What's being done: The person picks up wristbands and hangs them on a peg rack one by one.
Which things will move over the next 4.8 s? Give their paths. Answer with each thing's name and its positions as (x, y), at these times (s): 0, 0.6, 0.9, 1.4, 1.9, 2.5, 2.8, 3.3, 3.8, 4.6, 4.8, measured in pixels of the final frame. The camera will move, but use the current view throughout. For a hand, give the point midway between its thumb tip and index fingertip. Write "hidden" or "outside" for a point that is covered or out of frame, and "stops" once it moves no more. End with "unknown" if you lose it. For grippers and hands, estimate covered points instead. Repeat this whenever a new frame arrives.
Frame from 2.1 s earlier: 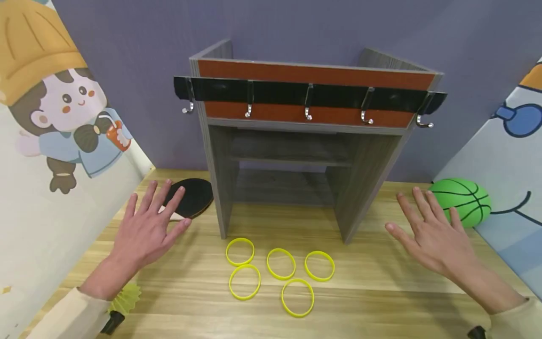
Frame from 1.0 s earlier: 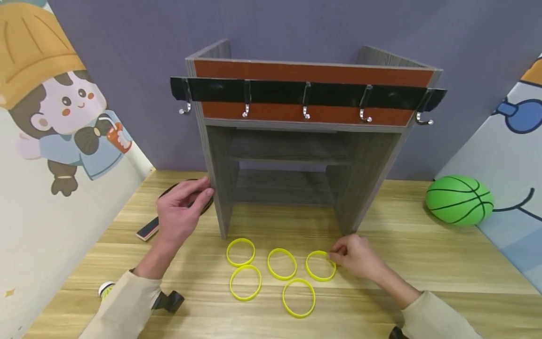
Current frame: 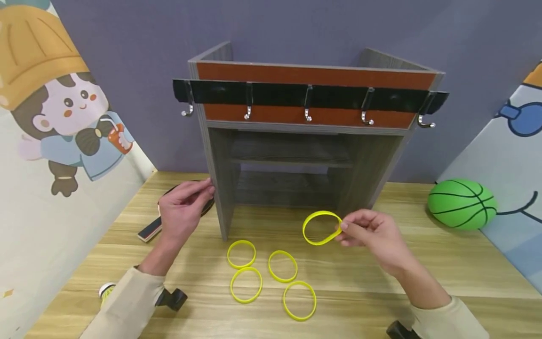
yellow wristband: (322, 228) (293, 194) (270, 178) (229, 143) (202, 123) (197, 127) (196, 129) (189, 133) stops
right hand: (344, 229) (317, 197) (296, 183) (260, 150) (235, 132) (228, 138) (223, 143) (227, 159) (278, 205) (304, 259) (305, 268)

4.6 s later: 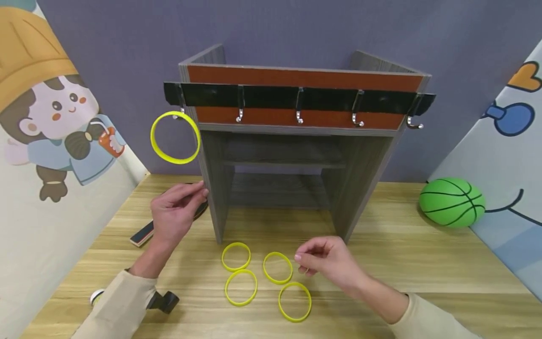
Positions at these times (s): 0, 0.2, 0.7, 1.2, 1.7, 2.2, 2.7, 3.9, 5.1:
yellow wristband: (295, 301) (295, 301) (295, 301) (295, 301) (295, 302) (297, 304) (298, 292) (280, 212) (243, 143)
right hand: (298, 260) (300, 269) (307, 285) (306, 289) (306, 294) (309, 295) (313, 284) (298, 213) (264, 148)

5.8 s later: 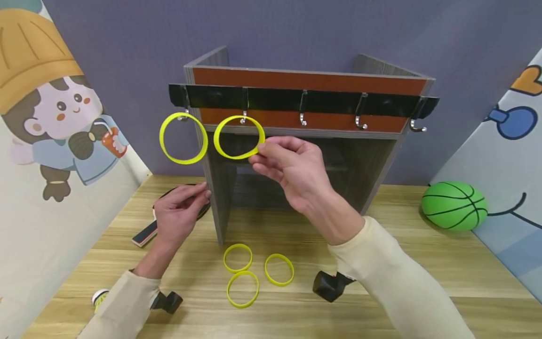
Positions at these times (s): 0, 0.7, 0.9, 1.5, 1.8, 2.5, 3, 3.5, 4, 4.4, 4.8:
right hand: (262, 142) (260, 148) (265, 153) (282, 199) (287, 218) (290, 255) (295, 268) stops

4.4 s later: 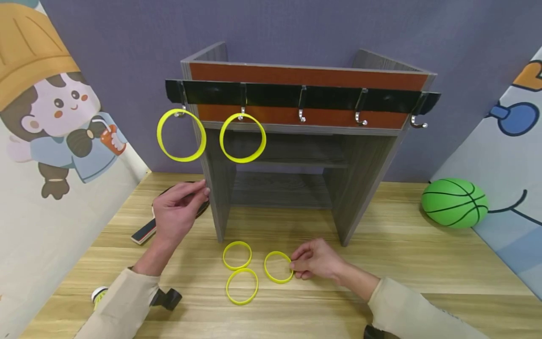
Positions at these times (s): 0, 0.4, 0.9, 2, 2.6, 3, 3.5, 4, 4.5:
yellow wristband: (279, 266) (280, 267) (279, 271) (286, 262) (298, 236) (301, 212) (303, 190) (304, 170) (303, 148)
right hand: (292, 267) (293, 268) (294, 269) (304, 263) (314, 243) (317, 220) (321, 201) (321, 181) (319, 158)

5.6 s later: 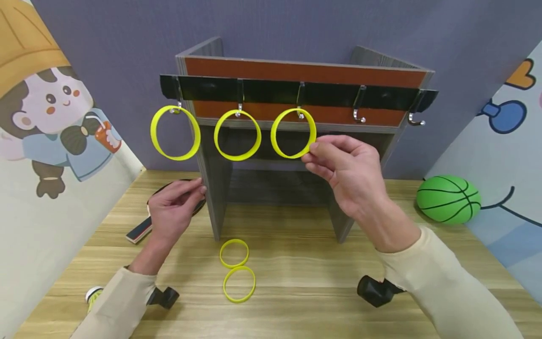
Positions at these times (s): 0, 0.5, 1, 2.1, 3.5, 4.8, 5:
yellow wristband: (239, 283) (239, 283) (239, 283) (239, 283) (240, 284) (300, 255) (309, 245)
right hand: (315, 141) (315, 150) (305, 195) (260, 275) (255, 282) (319, 257) (329, 247)

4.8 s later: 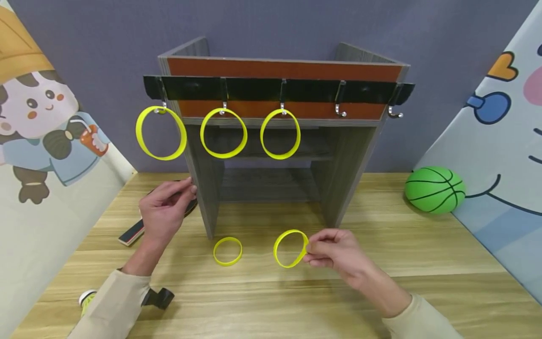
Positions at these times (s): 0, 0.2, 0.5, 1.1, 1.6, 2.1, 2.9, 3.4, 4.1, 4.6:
yellow wristband: (290, 249) (299, 239) (309, 217) (325, 185) (337, 168) (345, 145) (339, 128) (334, 133) stops
right hand: (310, 250) (319, 240) (330, 221) (346, 192) (358, 176) (366, 153) (358, 137) (350, 147) (312, 196) (278, 230)

